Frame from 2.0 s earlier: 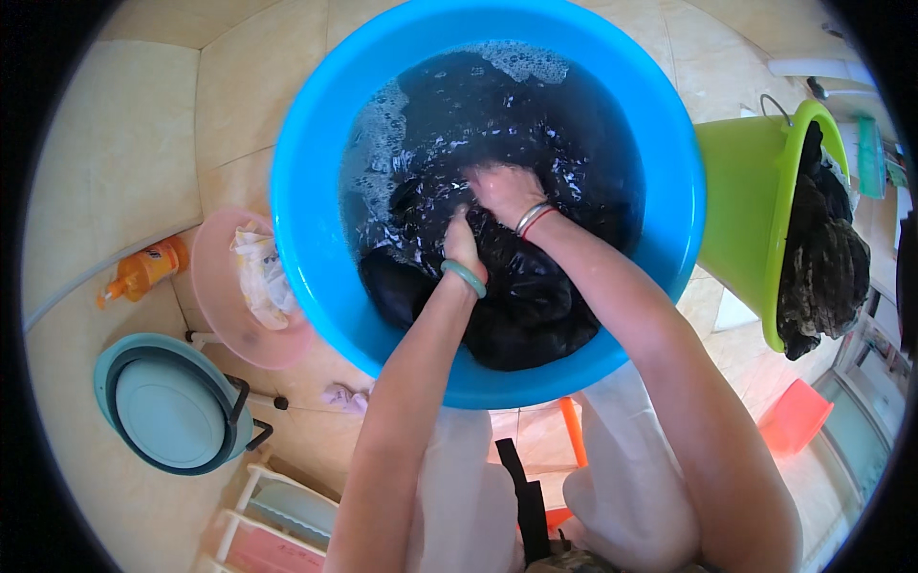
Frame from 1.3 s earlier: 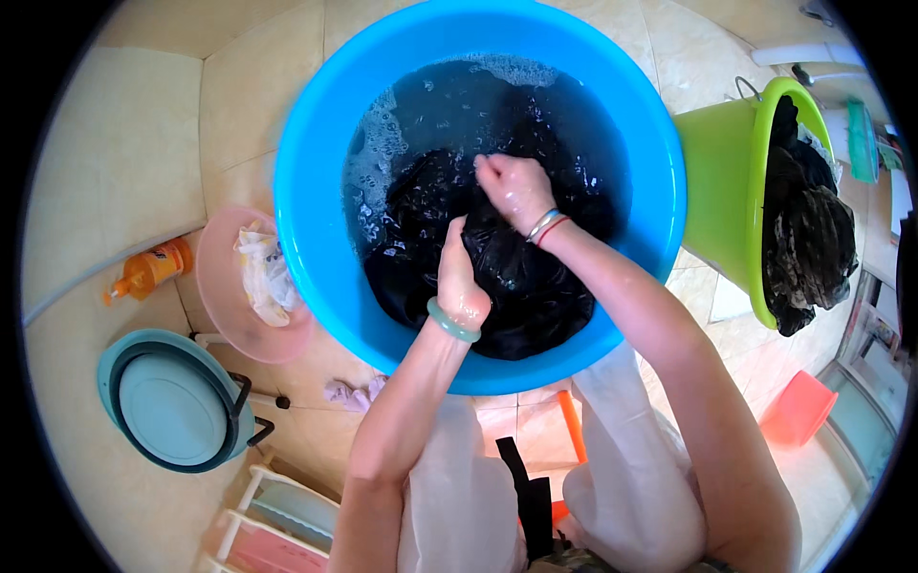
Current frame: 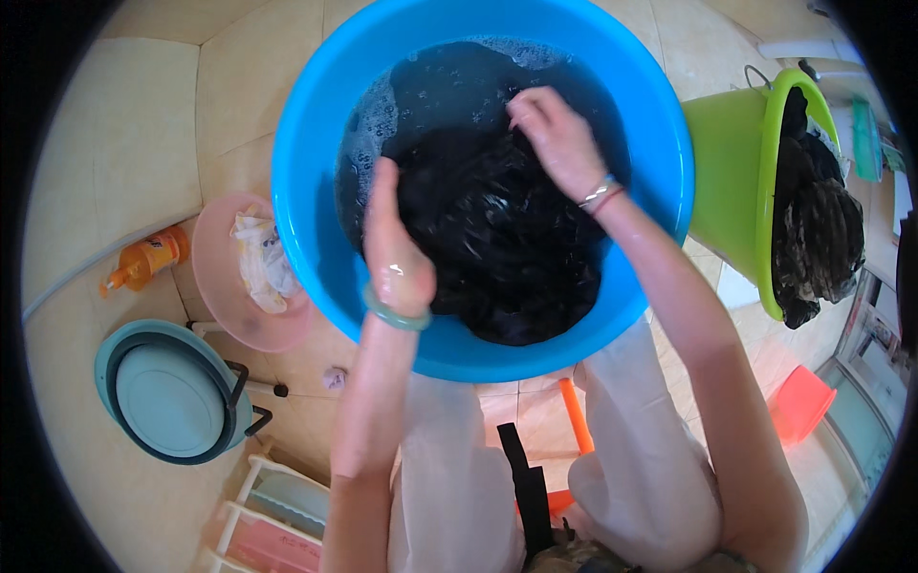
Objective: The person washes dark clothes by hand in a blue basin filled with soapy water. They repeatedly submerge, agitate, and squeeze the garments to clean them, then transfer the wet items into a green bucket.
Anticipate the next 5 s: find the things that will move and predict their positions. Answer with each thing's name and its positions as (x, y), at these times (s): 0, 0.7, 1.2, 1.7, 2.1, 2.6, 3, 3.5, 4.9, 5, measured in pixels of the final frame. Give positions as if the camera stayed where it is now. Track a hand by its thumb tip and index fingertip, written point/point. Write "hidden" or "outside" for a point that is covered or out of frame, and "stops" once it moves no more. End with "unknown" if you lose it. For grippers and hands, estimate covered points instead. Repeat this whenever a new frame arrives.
black garment: (495, 229) (476, 206) (483, 290) (480, 188) (480, 220) (525, 189) (508, 231) (484, 215) (472, 194) (471, 211)
left hand: (390, 170)/(413, 156) (498, 261)/(503, 246) (307, 398)/(315, 322) (425, 122)/(378, 94) (450, 143)/(414, 121) (457, 132)/(483, 123) (431, 179)/(452, 194) (412, 230)/(391, 153) (415, 141)/(455, 135) (427, 152)/(462, 142)
right hand: (512, 116)/(520, 112) (572, 238)/(572, 191) (608, 231)/(591, 222) (529, 117)/(544, 79) (479, 135)/(496, 119) (412, 266)/(443, 261) (500, 146)/(508, 151) (567, 201)/(573, 189) (434, 302)/(441, 296) (413, 334)/(431, 322)

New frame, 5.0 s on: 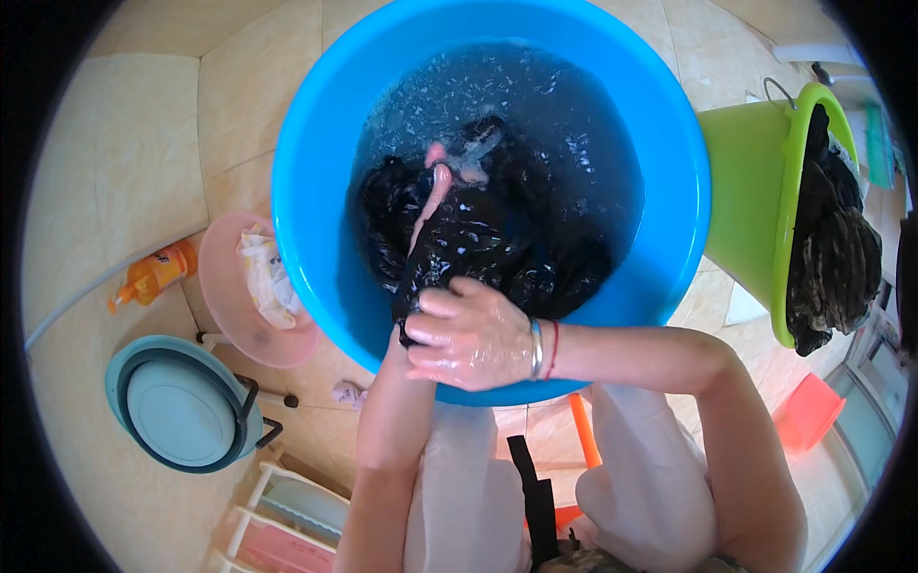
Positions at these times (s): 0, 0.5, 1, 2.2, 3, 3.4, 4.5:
black garment: (480, 236) (494, 250) (498, 249) (491, 242) (486, 285) (461, 263) (485, 242)
left hand: (434, 172)/(471, 161) (461, 206)/(489, 194) (445, 185)/(472, 176) (459, 208)/(485, 209) (453, 216)/(478, 204) (448, 221)/(478, 218) (466, 207)/(494, 195)
right hand: (421, 363)/(440, 352) (472, 169)/(484, 180) (524, 134)/(536, 144) (440, 270)/(462, 274) (457, 204)/(468, 210) (449, 271)/(468, 275) (455, 275)/(472, 274)

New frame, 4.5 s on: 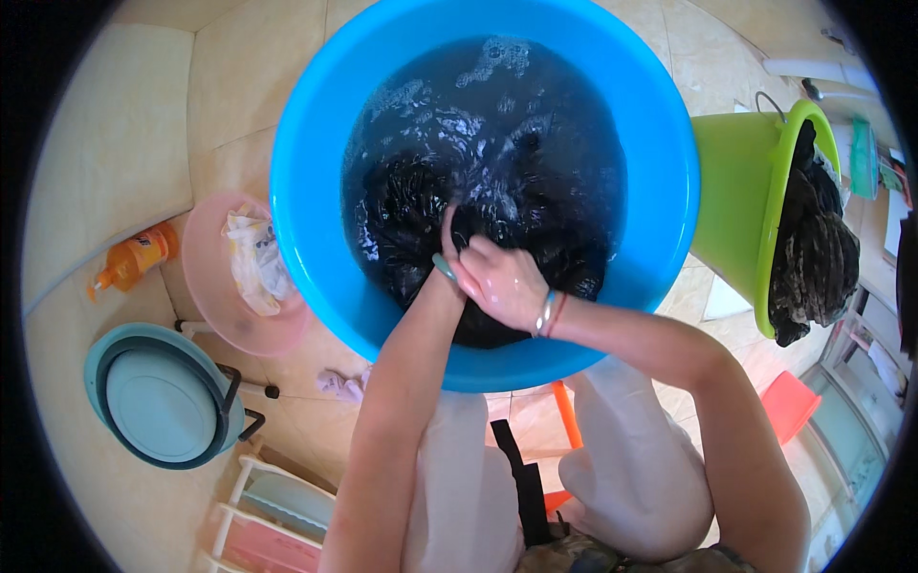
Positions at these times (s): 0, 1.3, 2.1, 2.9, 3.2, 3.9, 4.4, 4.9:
black garment: (480, 229) (470, 226) (497, 262) (491, 257) (485, 232) (476, 238) (477, 227) (493, 261)
right hand: (452, 260)/(468, 259) (452, 247)/(467, 249) (466, 173)/(470, 177) (463, 156)/(469, 160) (452, 262)/(470, 266) (454, 233)/(467, 240) (456, 229)/(474, 235) (454, 164)/(465, 169)

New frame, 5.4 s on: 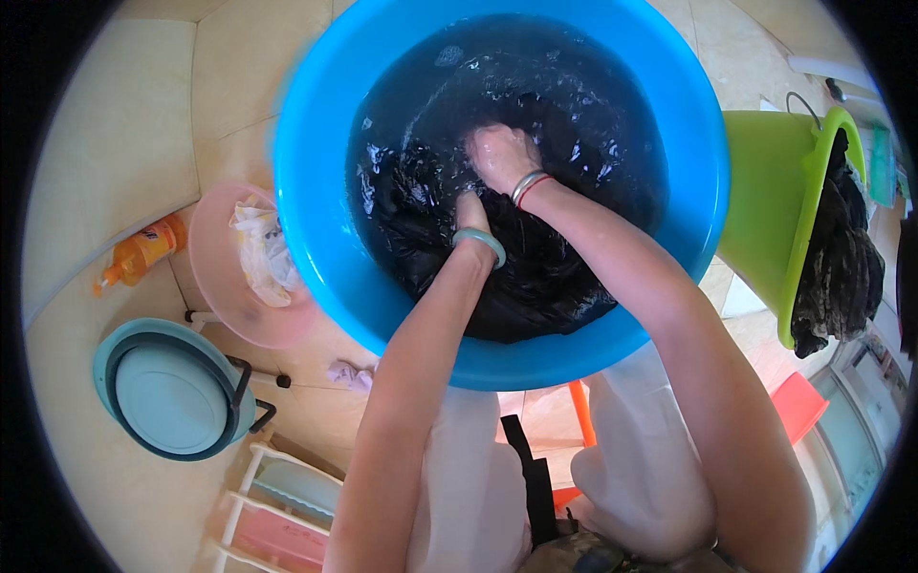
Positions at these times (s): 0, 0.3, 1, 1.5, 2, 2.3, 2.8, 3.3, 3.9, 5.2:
black garment: (502, 251) (495, 222) (498, 258) (509, 249) (507, 255) (488, 243) (511, 241) (434, 265) (488, 161) (520, 211)
left hand: (464, 177)/(485, 175) (467, 180)/(494, 175) (475, 183)/(499, 178) (461, 178)/(488, 173) (460, 181)/(485, 174) (472, 179)/(502, 171) (454, 185)/(484, 173) (289, 348)/(308, 195) (314, 191)/(306, 173) (455, 169)/(486, 153)
right hand: (467, 146)/(473, 151) (468, 233)/(486, 237) (471, 211)/(476, 199) (462, 140)/(473, 149) (470, 167)/(473, 164) (464, 217)/(478, 210) (489, 135)/(499, 140) (528, 264)/(513, 231) (585, 78)/(623, 39) (469, 133)/(479, 143)

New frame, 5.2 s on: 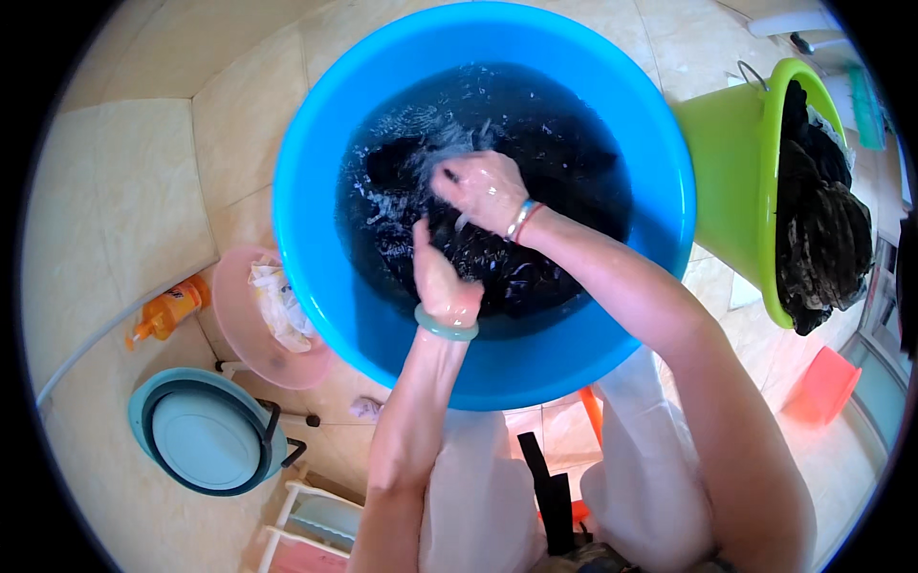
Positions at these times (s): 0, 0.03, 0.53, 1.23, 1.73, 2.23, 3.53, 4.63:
black garment: (495, 244) (491, 244) (493, 255) (480, 257) (490, 241) (482, 243) (487, 218) (478, 217)
left hand: (431, 214)/(456, 195) (428, 215)/(455, 195) (422, 232)/(447, 211) (435, 226)/(458, 207) (434, 207)/(461, 187) (420, 168)/(449, 162) (417, 216)/(448, 196) (400, 194)/(438, 170)
right hand: (436, 182)/(449, 188) (437, 179)/(450, 187) (428, 211)/(442, 213) (431, 184)/(449, 193) (458, 148)/(475, 158) (463, 166)/(471, 153) (414, 260)/(433, 262) (391, 317)/(416, 310)

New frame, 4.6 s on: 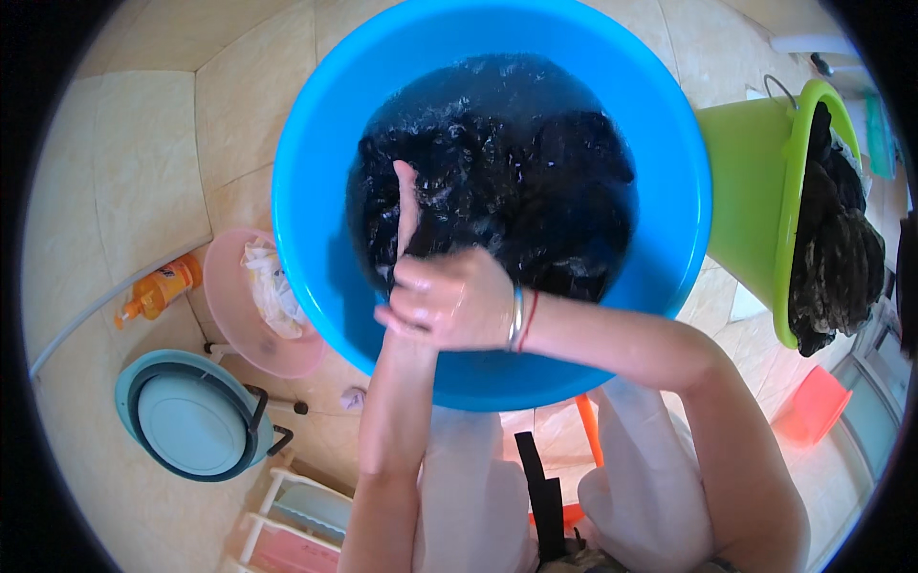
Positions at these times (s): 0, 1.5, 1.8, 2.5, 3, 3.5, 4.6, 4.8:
black garment: (495, 208) (496, 224) (500, 234) (484, 222) (510, 238) (448, 295) (484, 219) (480, 217)
left hand: (414, 176)/(455, 155) (417, 153)/(429, 146) (426, 155)/(456, 148) (337, 241)/(343, 209) (466, 334)/(462, 314) (345, 453)/(263, 349) (437, 173)/(430, 160) (437, 176)/(425, 162)
right hand: (395, 306)/(421, 301) (502, 132)/(514, 113) (460, 209)/(455, 202) (560, 274)/(565, 203) (522, 390)/(522, 328) (520, 288)/(522, 225) (503, 142)/(511, 128) (502, 130)/(510, 115)

